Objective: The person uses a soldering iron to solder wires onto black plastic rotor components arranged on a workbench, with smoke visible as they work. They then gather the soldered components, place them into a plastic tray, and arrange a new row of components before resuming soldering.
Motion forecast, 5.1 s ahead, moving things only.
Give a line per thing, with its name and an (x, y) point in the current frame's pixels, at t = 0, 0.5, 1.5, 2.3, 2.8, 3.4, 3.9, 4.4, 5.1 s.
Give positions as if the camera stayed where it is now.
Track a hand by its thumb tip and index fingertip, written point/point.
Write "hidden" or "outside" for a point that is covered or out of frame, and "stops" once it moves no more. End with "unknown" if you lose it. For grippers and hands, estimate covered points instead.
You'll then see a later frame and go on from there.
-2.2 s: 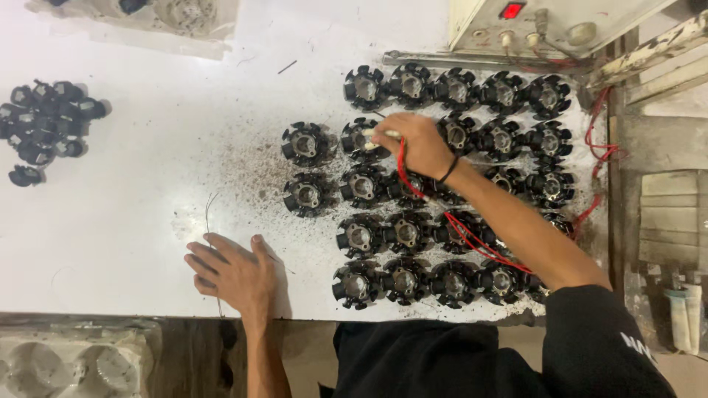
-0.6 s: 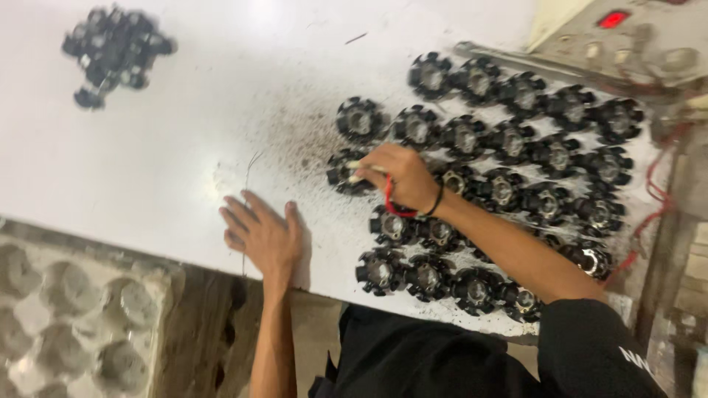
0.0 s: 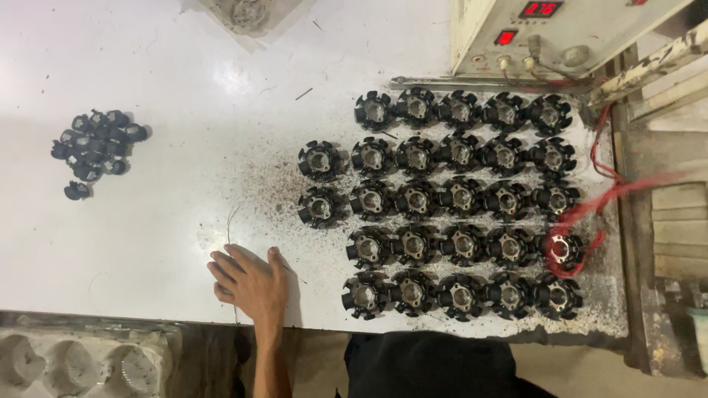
clear plastic tray: (83, 363) outside outside outside outside outside (197, 260) (214, 241) (214, 241)
black rotor: (321, 207) (321, 207) (307, 209) (203, 388) (201, 380) (245, 310) (308, 128) (269, 109) (269, 109)
black rotor: (320, 160) (320, 160) (297, 198) hidden hidden (226, 318) (296, 123) (315, 127) (315, 127)
black rotor: (372, 157) (372, 157) hidden hidden hidden hidden hidden hidden (245, 61)
black rotor: (374, 109) (374, 109) (374, 109) (374, 109) (374, 109) (374, 109) hidden hidden (413, 96)
black rotor: (416, 106) (416, 106) (416, 106) (416, 106) (416, 106) (416, 106) (416, 106) (416, 106) (364, 127)
left hand: (273, 252)/(223, 248) (149, 330)/(101, 356) outside outside outside outside (370, 178)/(362, 152) (404, 185)/(381, 149) (279, 64)/(271, 73)
right hand: (617, 190)/(614, 179) (587, 89)/(584, 63) (323, 217)/(285, 192) (235, 365)/(178, 375) (242, 356)/(193, 363) (296, 301)/(240, 292) (307, 148)/(296, 97) (312, 110)/(311, 109) (394, 124)/(415, 101)

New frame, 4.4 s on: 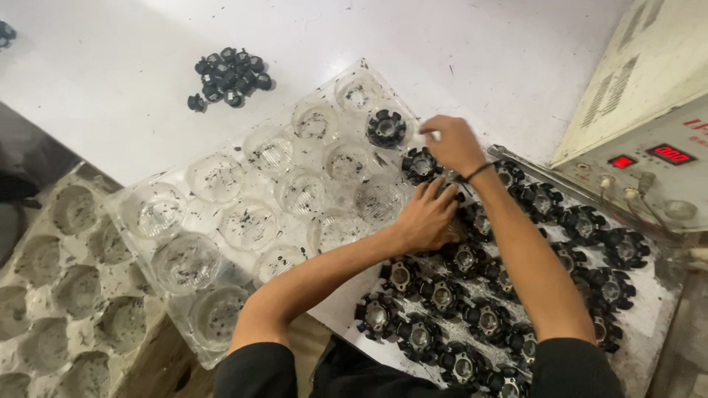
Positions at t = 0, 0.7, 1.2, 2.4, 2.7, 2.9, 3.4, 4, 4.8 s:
clear plastic tray: (271, 205) (271, 205) (271, 205) (308, 189) (348, 184) (359, 184) stops
black rotor: hidden (404, 83) (408, 65) stops
black rotor: hidden (508, 170) (415, 178) (436, 160) stops
black rotor: (507, 177) (460, 172) (416, 168) (423, 136) stops
black rotor: (422, 235) (422, 235) hidden (334, 115) (367, 102) (380, 102) stops
black rotor: (463, 255) (463, 255) hidden (454, 260) (449, 216) (400, 201) (364, 166) stops
black rotor: (483, 219) (483, 219) hidden hidden (452, 210) (402, 196) (435, 183) stops
black rotor: (400, 274) (400, 274) (400, 274) (400, 274) (400, 274) (400, 274) (427, 265) (348, 140) (348, 140)
black rotor: (541, 201) (541, 201) (541, 201) (541, 201) (541, 201) (541, 201) (541, 201) (547, 214) (359, 236)
black rotor: (528, 236) (528, 236) (528, 236) (528, 236) (528, 236) (528, 236) (528, 236) (528, 236) (285, 176)
left hand: (456, 240)/(453, 199) (411, 88)/(397, 91) (434, 267)/(427, 244) (368, 121)/(334, 113) (391, 99)/(362, 85) (396, 135)/(388, 127) (414, 266)/(416, 249) (365, 199)/(351, 194) (304, 180)/(285, 174)
right hand: (414, 137)/(413, 135) (477, 185)/(505, 174) (404, 207)/(412, 183) (467, 282)/(442, 258) (439, 235)/(438, 203) (394, 224)/(391, 195) (449, 182)/(447, 178) (515, 219)/(536, 217) (350, 261)/(360, 235)

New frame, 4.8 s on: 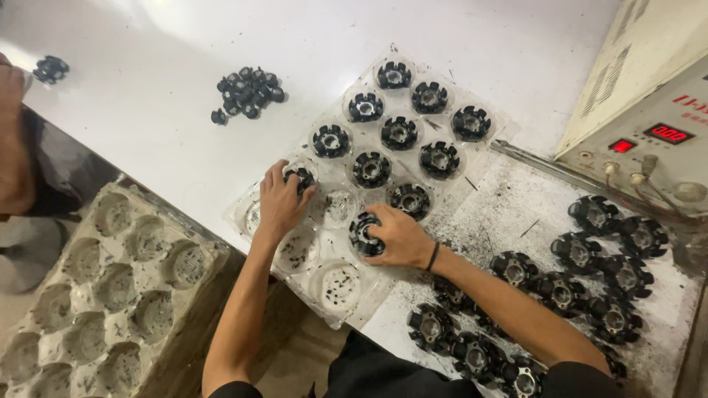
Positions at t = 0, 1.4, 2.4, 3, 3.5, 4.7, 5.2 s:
dirty clear plastic tray: (94, 293) (94, 293) (94, 293) (94, 293) (130, 281) (42, 359) (180, 277)
black rotor: (367, 233) (412, 218) stops
black rotor: (298, 179) (326, 168) stops
black rotor: (513, 271) (480, 258) (383, 265) stops
black rotor: hidden (479, 265) (335, 236) stops
black rotor: (430, 326) (448, 320) (287, 207) stops
black rotor: (476, 356) (476, 356) (324, 208) (398, 154) (395, 158) hidden hidden
black rotor: (594, 214) (594, 214) (594, 214) (594, 212) (574, 239) (219, 278) (230, 292)
left hand: (315, 183)/(298, 179) (437, 354)/(442, 324) (343, 223)/(315, 211) (414, 177)/(391, 152) (219, 270)/(195, 255) (133, 253)/(157, 263) unknown
right hand: (360, 258)/(369, 234) (464, 289)/(468, 243) (549, 242)/(569, 229) (552, 213)/(589, 208) (538, 254)/(572, 248) (256, 284)/(241, 273) (261, 285)/(251, 280)

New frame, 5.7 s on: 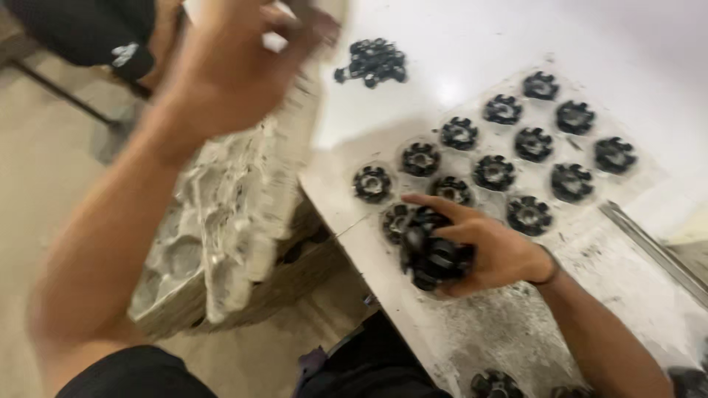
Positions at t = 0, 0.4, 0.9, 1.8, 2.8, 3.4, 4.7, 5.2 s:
dirty clear plastic tray: (377, 189) (465, 176) (478, 170) (480, 173) (492, 175) stops
black rotor: (434, 252) (700, 170) (634, 139) (588, 112) stops
black rotor: (445, 261) outside (649, 135) (630, 150) stops
black rotor: outside outside outside outside outside (613, 176) (583, 178) (583, 178)
black rotor: hidden hidden hidden outside outside (607, 182) (545, 138) (545, 138)
black rotor: (617, 383) (617, 383) (617, 383) (617, 383) (612, 376) hidden (508, 102) (508, 102)
black rotor: outside outside outside outside outside outside (465, 126) (465, 126)
right hand: (438, 291)/(418, 255) (652, 195)/outside (595, 147)/(633, 126) (652, 235)/(659, 228) outside (568, 204)/(611, 180) outside outside

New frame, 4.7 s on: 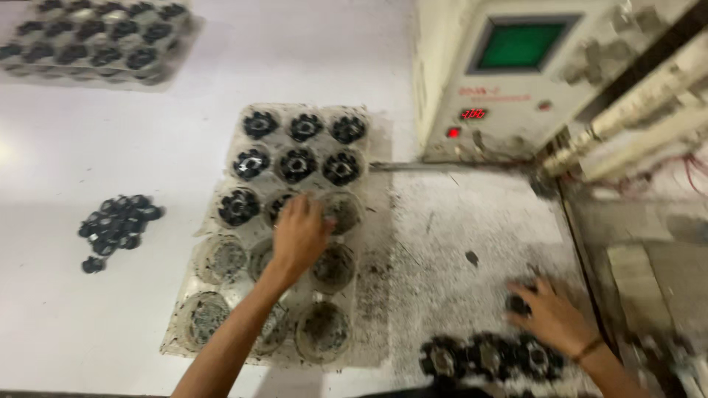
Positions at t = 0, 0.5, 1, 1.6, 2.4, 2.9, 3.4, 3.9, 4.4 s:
dirty clear plastic tray: (282, 227) (282, 227) (282, 227) (282, 227) (289, 218) (302, 119) (302, 100) stops
black rotor: (520, 301) (536, 367) (361, 212) (337, 92) stops
black rotor: (442, 358) (455, 368) (372, 313) (282, 253) (227, 255) (227, 255) hidden hidden hidden
black rotor: (489, 356) (489, 356) (498, 355) (285, 253) (282, 258) (282, 258) hidden hidden hidden
black rotor: (537, 357) (528, 375) (364, 214) (335, 265) (345, 260) (345, 260) hidden hidden hidden
pile of small black plastic bobbins: (118, 224) (118, 224) (118, 224) (118, 224) (118, 224) (118, 224) (121, 220) (154, 206) (326, 211)
thin dark rod: hidden hidden hidden hidden hidden (378, 211) (368, 206) (372, 207) (358, 203)
left hand: (333, 229)/(321, 210) outside/(443, 371) (496, 386)/(486, 365) (299, 262)/(279, 257) (273, 334)/(251, 335) (302, 190)/(276, 209) (127, 200)/(68, 203) (183, 198)/(152, 179) (347, 219)/(327, 191)
right hand: (506, 309)/(509, 281) (520, 395)/(515, 340) (358, 243)/(357, 195) (347, 291)/(335, 261) (362, 206)/(370, 206) (381, 212)/(377, 201) (383, 217)/(378, 208) (385, 221)/(382, 212) (361, 256)/(367, 195)

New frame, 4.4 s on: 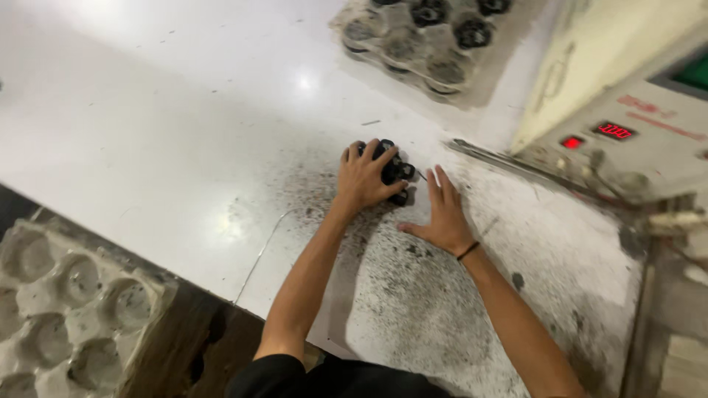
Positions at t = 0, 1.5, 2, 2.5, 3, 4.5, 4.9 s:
pile of small black plastic bobbins: (385, 169) (565, 279) stops
thin dark rod: (421, 175) (493, 224) (491, 229) stops
small black plastic bobbin: hidden (499, 256) (474, 249) stops
small black plastic bobbin: hidden (481, 290) (476, 286) (474, 265) (470, 264) (463, 266) (465, 273)
small black plastic bobbin: hidden hidden hidden hidden (475, 285) (459, 288) (455, 295)
left hand: (403, 186)/(394, 148) (485, 260)/(504, 248) (470, 254)/(483, 238) (473, 259)/(492, 249) (466, 276)/(488, 259) (456, 279)/(483, 262) (454, 300)/(491, 258)
right hand: (401, 228)/(434, 170) (480, 290)/(487, 289) (478, 295)/(482, 288) (483, 275)/(489, 273) (480, 299)/(483, 290) (458, 296)/(462, 301) (493, 327)/(496, 308)

